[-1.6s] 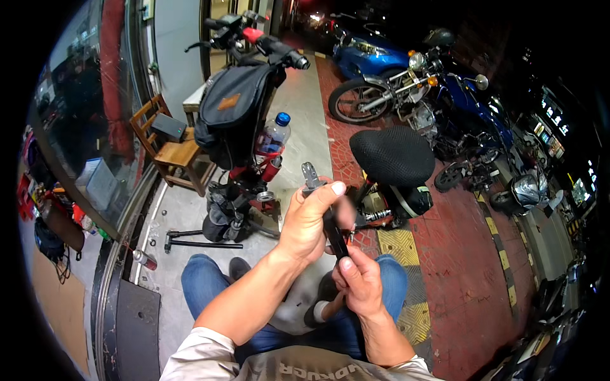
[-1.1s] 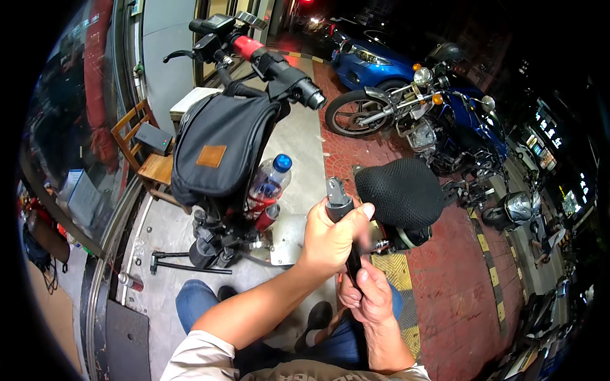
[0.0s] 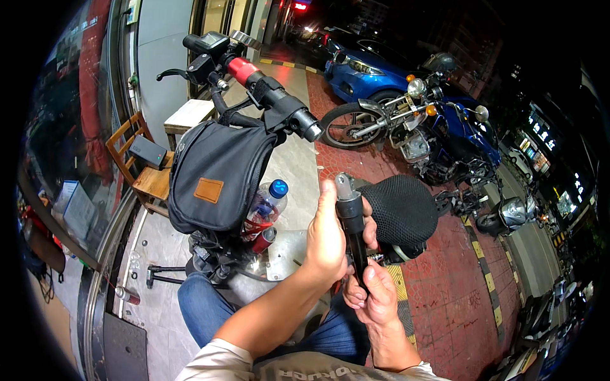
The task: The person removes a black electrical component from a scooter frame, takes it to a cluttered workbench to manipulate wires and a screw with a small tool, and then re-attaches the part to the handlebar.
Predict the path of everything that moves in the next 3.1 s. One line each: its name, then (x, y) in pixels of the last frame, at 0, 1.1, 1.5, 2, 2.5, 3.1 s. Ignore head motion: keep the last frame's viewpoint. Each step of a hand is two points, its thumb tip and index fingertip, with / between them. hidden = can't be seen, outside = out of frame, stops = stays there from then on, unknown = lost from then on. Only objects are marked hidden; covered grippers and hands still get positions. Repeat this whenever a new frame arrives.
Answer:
black handlebar tube with metal hinge tip: (356, 240) (370, 206) (370, 195) (366, 196) (368, 189) (369, 187)
left hand: (326, 186)/(364, 209) (359, 161)/(379, 179) (349, 153)/(367, 161) (373, 201)/(374, 200) (301, 80)/(259, 87) (307, 88)/(266, 88)
right hand: (372, 266)/(349, 270) (399, 236)/(388, 213) (401, 232)/(392, 205) (402, 230)/(393, 200) (404, 233)/(398, 204) (402, 230)/(397, 204)

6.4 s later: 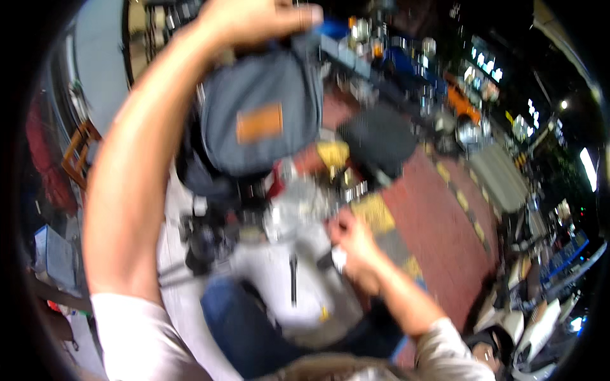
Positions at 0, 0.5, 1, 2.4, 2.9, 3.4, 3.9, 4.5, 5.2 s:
black handlebar tube with metal hinge tip: hidden hidden (402, 109) (401, 98) (382, 76) (369, 73) (374, 89) (383, 92) (376, 93)
right hand: (334, 228)/(334, 228) (304, 257)/(308, 258) (265, 234)/(265, 226) (331, 59)/(348, 55) (318, 62)/(332, 49) (316, 60)/(323, 57) (360, 98)/(368, 94) (451, 40)/(436, 46) (383, 95)/(392, 126)

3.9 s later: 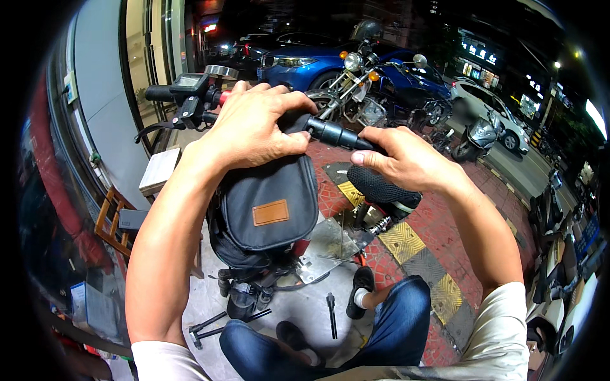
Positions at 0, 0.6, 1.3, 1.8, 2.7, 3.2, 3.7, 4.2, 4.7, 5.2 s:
black handlebar tube with metal hinge tip: (366, 144) (374, 147) (369, 147) (368, 146) (368, 137) (378, 140) (492, 255) (430, 303) (365, 317) (392, 291)
left hand: (296, 139)/(305, 112) (299, 136)/(307, 111) (297, 138)/(307, 113) (302, 138)/(310, 112) (302, 137)/(309, 110) (305, 132)/(312, 108) (296, 128)/(304, 103) (407, 311)/(407, 288) (361, 296)/(367, 293) (392, 246)/(386, 250)
right hand: (354, 159)/(363, 149) (422, 80)/(413, 83) (374, 150)/(392, 170) (375, 165)/(392, 175) (331, 150)/(355, 131) (355, 150)/(373, 134) (478, 256)/(489, 244) (416, 307)/(420, 291) (385, 318)/(393, 294) (412, 318)/(395, 332)

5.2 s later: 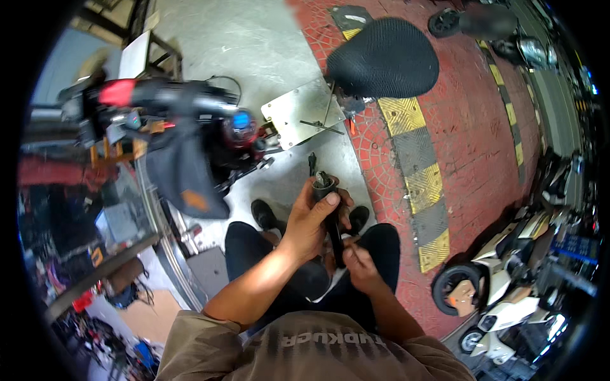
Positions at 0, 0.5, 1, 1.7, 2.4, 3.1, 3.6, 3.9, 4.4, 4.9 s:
black handlebar tube with metal hinge tip: (332, 221) outside hidden (87, 358) (109, 374) outside outside outside outside outside
right hand: (346, 247)/(331, 249) outside unknown

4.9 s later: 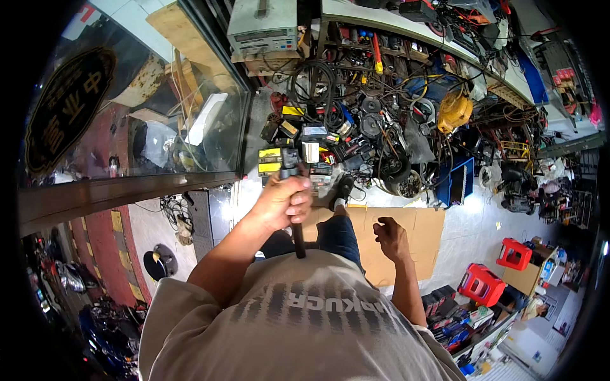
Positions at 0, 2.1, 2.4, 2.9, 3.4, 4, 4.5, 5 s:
black handlebar tube with metal hinge tip: (294, 206) (370, 166) (385, 180) (387, 183) (387, 180) (385, 175) (381, 172) (367, 160)
left hand: (306, 181)/(305, 177) (381, 155)/(377, 157) (398, 163)/(393, 162) (398, 160)/(391, 162) (404, 160)/(396, 161) (405, 156)/(401, 153) (398, 158)/(392, 148) (382, 142)/(378, 141)
right hand: (376, 225)/(379, 223) (368, 135)/(364, 125) (378, 131)/(378, 131) (392, 143)/(397, 149) (396, 153)/(397, 156) (399, 155)/(399, 160) (399, 155)/(400, 160) (393, 154)/(400, 162)

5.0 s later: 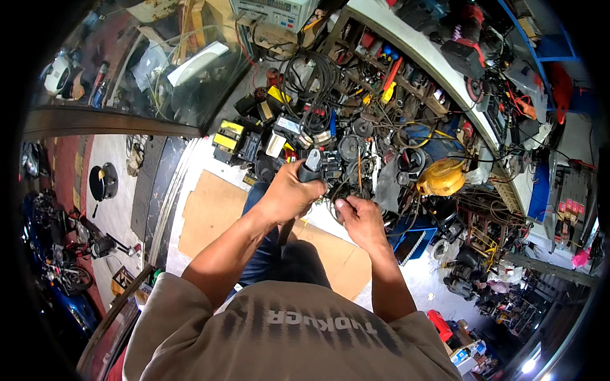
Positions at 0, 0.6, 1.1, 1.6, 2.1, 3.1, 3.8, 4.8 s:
black handlebar tube with metal hinge tip: (298, 197) (308, 156) (311, 157) (314, 163) (317, 173) (329, 165) (326, 156) (322, 162)
left hand: (326, 186)/(323, 181) (321, 147)/(316, 147) (321, 147)/(319, 149) (325, 154)/(321, 156) (330, 165)/(326, 166) (335, 161)/(331, 162) (337, 152)/(334, 154) (331, 146)/(329, 148)
right hand: (339, 201)/(344, 212) (333, 184)/(336, 191) (326, 165)/(325, 167) (337, 148)/(342, 155) (348, 112)/(354, 112) (353, 103)/(356, 97) (343, 103)/(349, 98) (383, 140)/(385, 137)

